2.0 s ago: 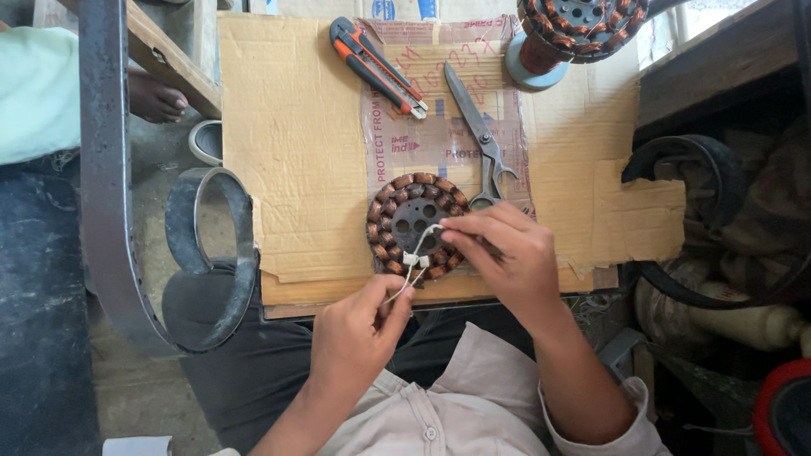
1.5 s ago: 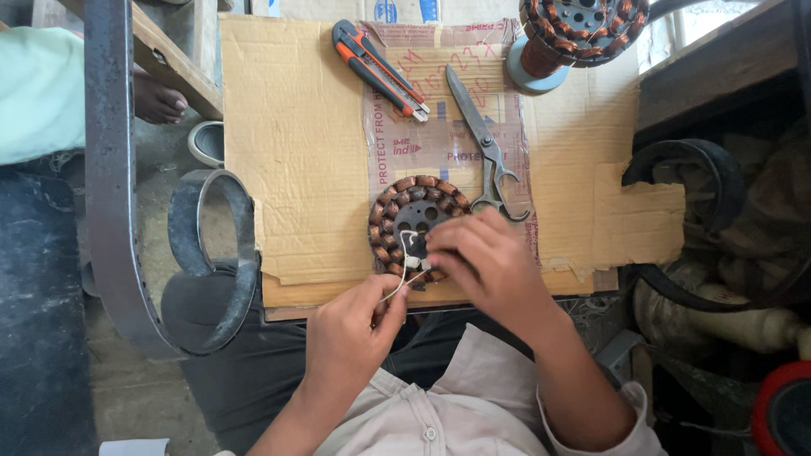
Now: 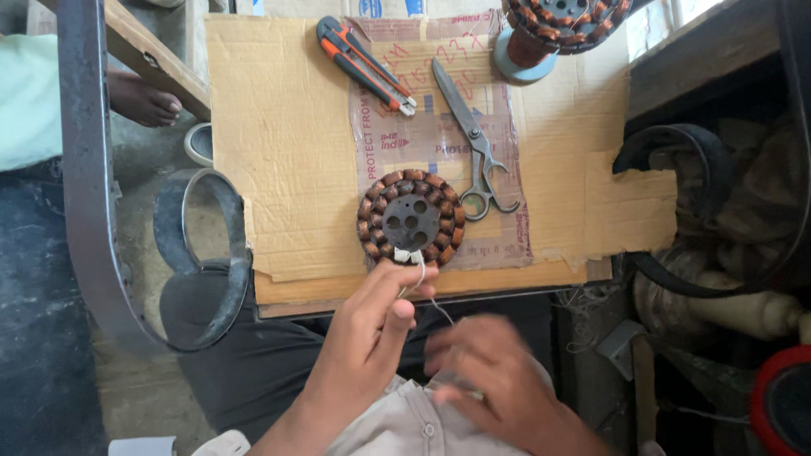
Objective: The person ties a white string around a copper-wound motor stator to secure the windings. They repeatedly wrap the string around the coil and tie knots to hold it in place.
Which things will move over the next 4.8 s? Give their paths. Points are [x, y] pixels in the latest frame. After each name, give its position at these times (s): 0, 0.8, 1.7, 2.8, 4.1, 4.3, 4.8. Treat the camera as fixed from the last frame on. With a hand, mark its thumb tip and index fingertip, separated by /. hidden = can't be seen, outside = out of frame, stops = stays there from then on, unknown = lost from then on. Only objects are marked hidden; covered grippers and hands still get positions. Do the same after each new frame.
white string: [422, 281] [420, 324] [421, 343] [433, 346] [432, 368] [412, 355] [419, 307]
left hand: [412, 298]/[429, 272] [405, 274]/[424, 254] [419, 270]/[419, 247] [423, 260]/[423, 252] [406, 361]/[412, 344] [396, 349]/[407, 337] [412, 314]/[410, 329]
right hand: [448, 399]/[453, 375] [437, 393]/[455, 397] outside [472, 423]/[484, 426] [550, 385]/[527, 382] [458, 394]/[455, 386] [452, 313]/[445, 310]

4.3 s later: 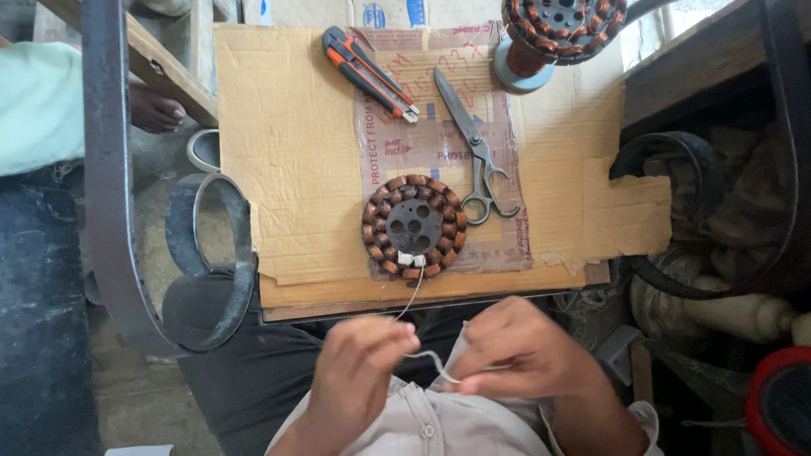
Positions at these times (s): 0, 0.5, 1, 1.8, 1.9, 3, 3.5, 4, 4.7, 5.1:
white string: [418, 353] [424, 306] [423, 292] [438, 269] [438, 269] [433, 262] [415, 273] [412, 266] [423, 255] [416, 263]
left hand: [402, 347]/[413, 336] [418, 313]/[415, 328] [409, 314]/[398, 315] [429, 266]/[416, 259] [428, 265]/[416, 259] [420, 275]/[408, 258] [419, 291]/[400, 284] [413, 293]/[408, 265] [432, 286]/[416, 241] [412, 279]/[412, 239]
right hand: [464, 391]/[461, 383] [456, 313]/[450, 310] [467, 268]/[456, 255] [461, 243]/[461, 231] [461, 244]/[462, 233] [430, 225]/[426, 207] [424, 227]/[438, 217] [435, 284]/[445, 266] [443, 278]/[451, 264] [424, 283]/[432, 267]

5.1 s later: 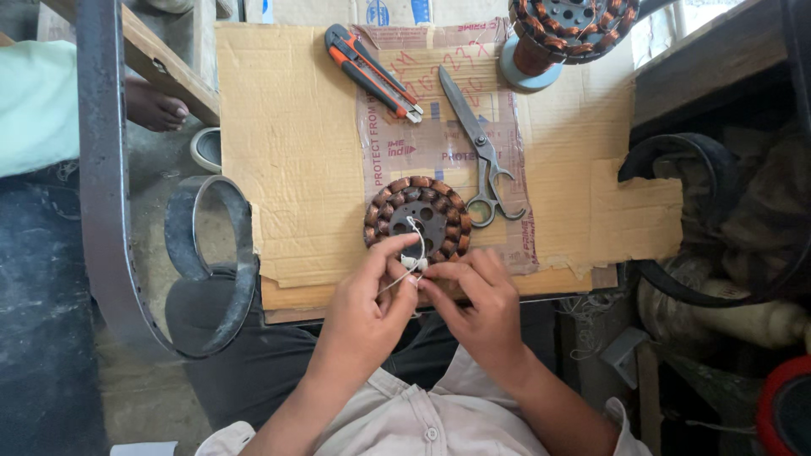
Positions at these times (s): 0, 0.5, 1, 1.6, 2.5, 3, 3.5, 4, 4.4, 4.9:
white string: [416, 265] [416, 258] [434, 302] [433, 270] [439, 323] [441, 331] [442, 332] [435, 325] [464, 361] [442, 378]
left hand: [411, 281]/[412, 240] [406, 274]/[404, 257] [428, 258]/[437, 240] [416, 277]/[437, 243] [416, 274]/[416, 241] [430, 269]/[428, 243] [429, 265]/[427, 248] [428, 263]/[424, 248] [440, 362]/[447, 346] [396, 432]/[372, 416]
right hand: [424, 285]/[432, 269] [442, 290]/[450, 284] [509, 370]/[504, 366] [434, 309]/[447, 291] [499, 353]/[498, 377] [484, 362]/[489, 382] [483, 360]/[488, 380] [459, 356]/[466, 373] [558, 412]/[547, 421] [541, 326]/[530, 326]

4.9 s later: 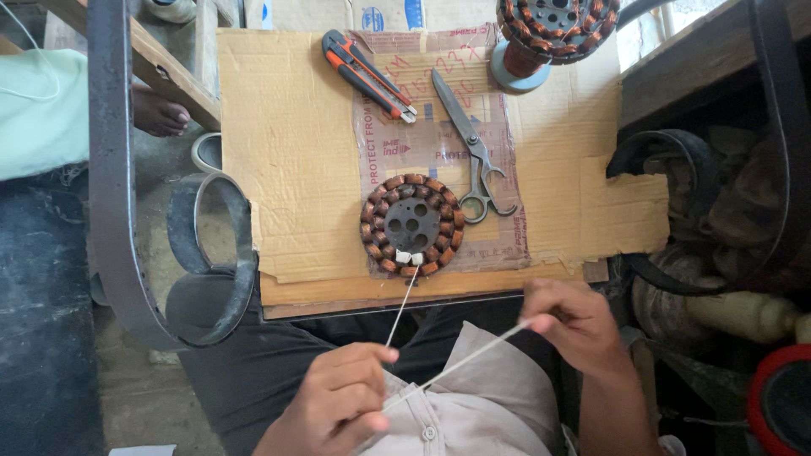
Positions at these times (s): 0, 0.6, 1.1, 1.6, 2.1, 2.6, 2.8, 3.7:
white string: [437, 376] [443, 377] [442, 360] [442, 359] [421, 350] [386, 325] [390, 324] [462, 301]
left hand: [391, 429]/[368, 414] [409, 449]/[403, 434] outside/[420, 440] outside/[413, 439] [399, 434]/[407, 426] [368, 375]/[379, 367] [365, 366]/[376, 360] [486, 380]/[490, 348]
right hand: [534, 323]/[524, 324] [519, 249]/[502, 230] [468, 228]/[466, 216] [454, 258]/[452, 247] [439, 250]/[436, 231] [419, 238]/[428, 230] [420, 242]/[423, 234] [486, 324]/[486, 316]

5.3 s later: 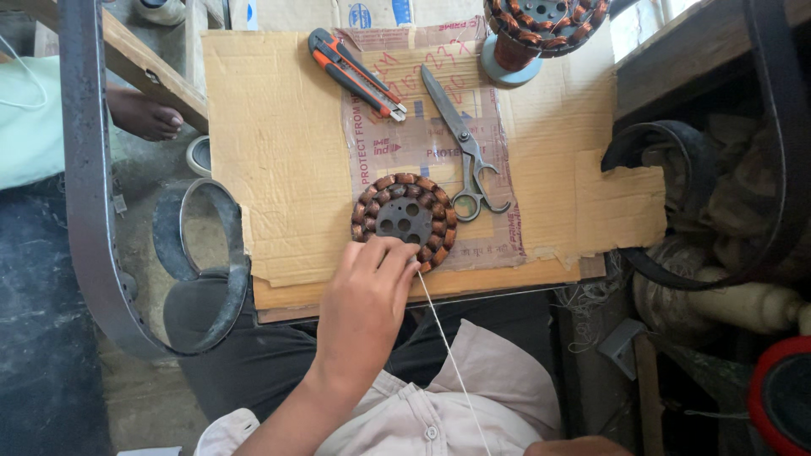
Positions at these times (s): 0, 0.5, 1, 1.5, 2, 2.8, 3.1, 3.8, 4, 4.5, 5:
white string: [450, 355] [456, 357] [490, 359] [486, 358] [467, 363] [402, 215] [400, 216] [404, 221] [409, 223] [381, 242] [347, 212]
left hand: [416, 268]/[414, 252] [415, 278]/[420, 259] [429, 289]/[424, 266] [434, 287]/[422, 251] [398, 292]/[408, 274] [329, 199]/[344, 201] [326, 199]/[341, 201] [330, 201]/[345, 201] [329, 202]/[343, 200] [312, 197]/[323, 194] [281, 194]/[294, 188]

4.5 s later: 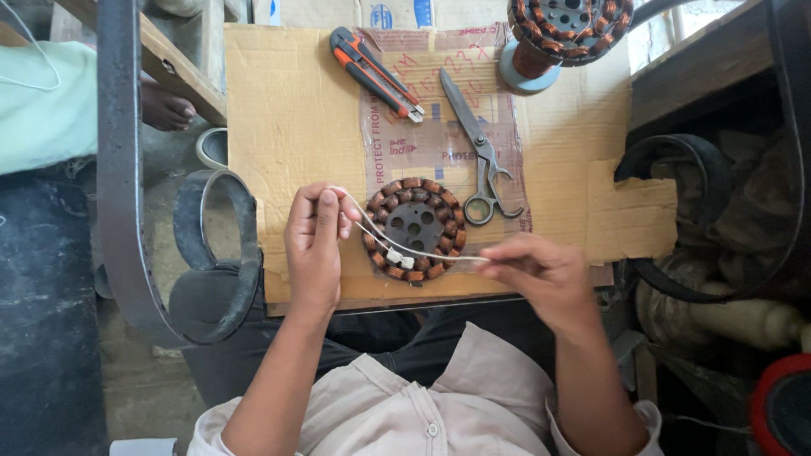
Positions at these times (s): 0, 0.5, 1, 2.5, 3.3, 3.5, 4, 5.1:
white string: [395, 243] [364, 212] [363, 196] [355, 192] stops
left hand: [330, 196]/[341, 194] [299, 192]/[312, 187] stops
right hand: [493, 272]/[491, 256] [455, 250]/[454, 238] [445, 253]/[447, 239] [424, 236]/[420, 227] [427, 239]/[423, 229] [430, 245]/[424, 238] [420, 242]/[417, 232] [430, 276]/[419, 253]

